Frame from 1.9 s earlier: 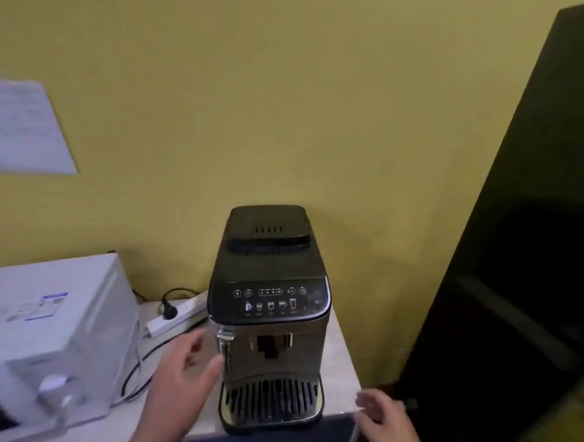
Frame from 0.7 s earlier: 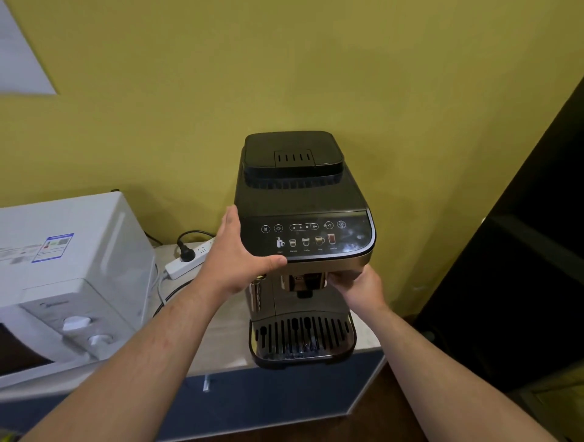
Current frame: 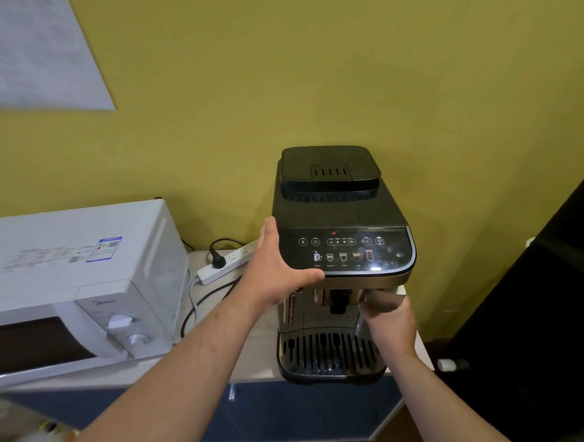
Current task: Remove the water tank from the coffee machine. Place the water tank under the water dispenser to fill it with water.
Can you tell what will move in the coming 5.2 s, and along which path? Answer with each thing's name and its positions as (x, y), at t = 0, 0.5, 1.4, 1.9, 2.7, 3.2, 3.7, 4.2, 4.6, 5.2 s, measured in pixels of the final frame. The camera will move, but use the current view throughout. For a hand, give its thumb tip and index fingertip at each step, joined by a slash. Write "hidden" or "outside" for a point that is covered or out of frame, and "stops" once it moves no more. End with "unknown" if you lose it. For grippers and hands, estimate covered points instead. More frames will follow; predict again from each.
clear water tank with silver end: (379, 303) (388, 312) (408, 366) (466, 433) outside outside (550, 338) (527, 325) (537, 325) outside
long clear plastic tank lid: hidden hidden (404, 330) (448, 373) outside (487, 360) (414, 317) (390, 317) (398, 311) (400, 330)
left hand: (325, 272)/(274, 212) (322, 271)/(272, 213) (323, 272)/(277, 218) (333, 285)/(322, 284) outside (503, 367)/(488, 337) (443, 329)/(398, 297) (406, 322)/(378, 303) (428, 305)/(398, 286) (479, 314)/(500, 324)
right hand: (357, 302)/(381, 296) (366, 330)/(389, 322) (387, 439)/(423, 421) outside outside outside (580, 424)/outside (550, 397)/(577, 361) (565, 402)/outside outside

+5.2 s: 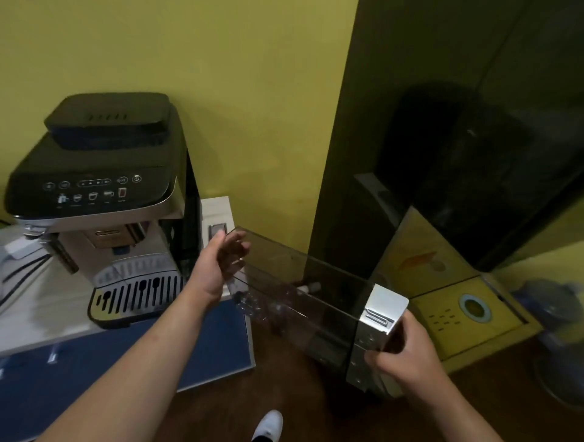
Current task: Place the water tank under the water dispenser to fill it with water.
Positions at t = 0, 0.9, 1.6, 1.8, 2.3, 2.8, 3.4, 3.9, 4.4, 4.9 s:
clear water tank with silver end: (306, 305) outside outside outside outside outside outside outside outside outside
left hand: (220, 229)/(246, 237) (294, 327)/(324, 333) (565, 430)/outside outside outside (572, 291)/(570, 286) outside/(560, 283) (556, 267)/(551, 267) outside outside
right hand: (353, 360)/(370, 313) outside outside outside outside outside outside outside outside outside

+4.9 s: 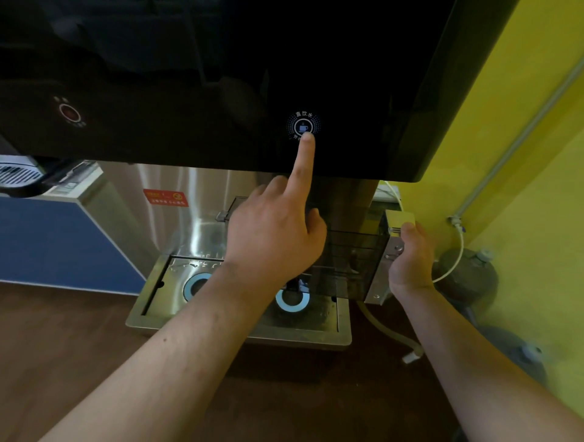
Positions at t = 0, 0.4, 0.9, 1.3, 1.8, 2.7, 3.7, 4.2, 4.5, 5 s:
clear water tank with silver end: (315, 251) (306, 249) (304, 246) (303, 244) stops
left hand: (315, 205)/(298, 130) (238, 210)/(212, 187) (234, 213)/(242, 215) (239, 210)/(245, 213) (242, 215)/(241, 216) (240, 217)/(242, 220) (244, 214)/(245, 217) (243, 212)/(245, 217) (239, 213)/(240, 213) (207, 211)/(209, 217)
right hand: (402, 223)/(392, 235) (397, 223)/(387, 234) (394, 219)/(384, 231) (392, 222)/(382, 233) (391, 224)/(387, 229) (389, 226)/(383, 230) (393, 223)/(385, 227) (392, 221)/(390, 232) (386, 216)/(377, 214) (386, 216)/(377, 216)

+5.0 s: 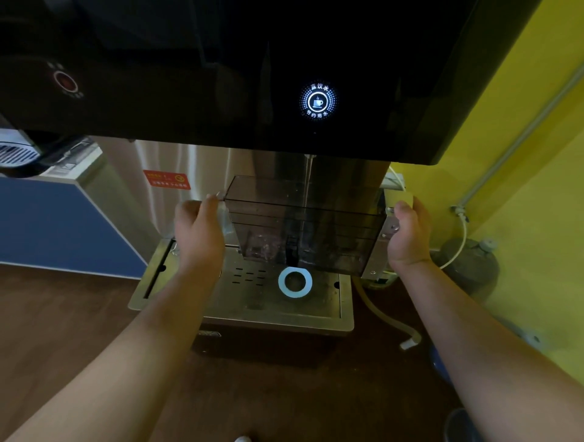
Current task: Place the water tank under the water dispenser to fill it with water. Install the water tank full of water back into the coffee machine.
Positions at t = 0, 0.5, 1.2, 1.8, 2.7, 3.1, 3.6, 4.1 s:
clear water tank with silver end: (307, 227) (319, 228) (324, 227) (325, 226) (265, 286) (128, 343) outside outside
left hand: (212, 193)/(213, 199) (299, 187)/(292, 138) (299, 172)/(296, 102) (304, 172)/(304, 100) (157, 257)/(177, 253) outside/(10, 321) outside outside
right hand: (397, 201)/(388, 201) (397, 198)/(388, 198) (402, 194)/(389, 193) (403, 194)/(391, 198) (370, 246)/(360, 249) (246, 278)/(243, 270) (58, 278)/(78, 270) outside

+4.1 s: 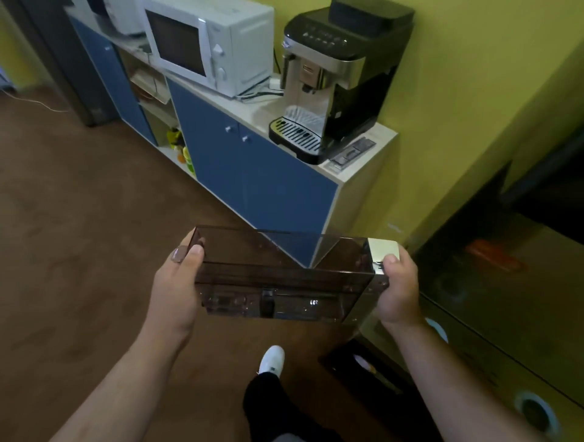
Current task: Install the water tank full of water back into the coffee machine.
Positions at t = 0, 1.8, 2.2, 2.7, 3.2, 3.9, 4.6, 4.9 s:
clear water tank with silver end: (287, 275) (286, 98) (289, 98) (290, 104) (289, 106) (287, 103) (281, 98) (281, 94)
long clear plastic tank lid: (350, 154) (350, 154) (350, 154) (351, 149) (360, 150) (394, 86) (272, 70) (280, 82)
left hand: (200, 245)/(216, 232) (250, 78)/(255, 79) (265, 95)/(262, 76) (265, 93)/(261, 75) (264, 95)/(261, 75) (262, 95)/(263, 77) (262, 97)/(260, 85) (261, 92)/(260, 78)
right hand: (383, 255)/(364, 247) (331, 96)/(340, 104) (339, 94)/(338, 96) (349, 145)/(348, 149) (357, 150)/(356, 153) (393, 94)/(396, 94) (283, 67)/(281, 67) (290, 80)/(287, 80)

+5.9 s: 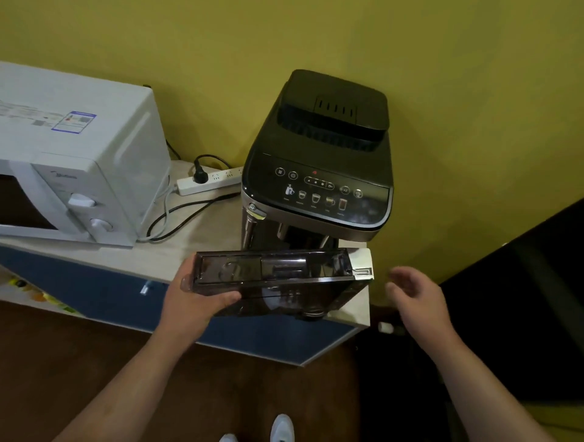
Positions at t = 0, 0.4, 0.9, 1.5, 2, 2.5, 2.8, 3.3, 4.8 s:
clear water tank with silver end: (281, 284) (280, 283) (291, 288) (314, 347) (369, 397) (384, 375) (366, 357) (361, 346) (353, 308)
long clear plastic tank lid: (272, 267) (271, 265) (280, 269) (309, 319) (366, 362) (394, 335) (377, 323) (365, 313) (358, 282)
left hand: (239, 298)/(222, 261) (234, 297)/(219, 263) (237, 294)/(231, 259) (253, 317)/(225, 326) (398, 403)/(414, 353) (419, 372)/(430, 332) (397, 355)/(410, 323) (380, 350)/(397, 310) (270, 210)/(218, 175)
right hand: (384, 287)/(384, 272) (350, 297)/(340, 261) (362, 318)/(350, 275) (376, 434)/(382, 369) outside outside/(412, 438) (348, 438)/(386, 416) (325, 413)/(367, 400) (319, 351)/(354, 340)

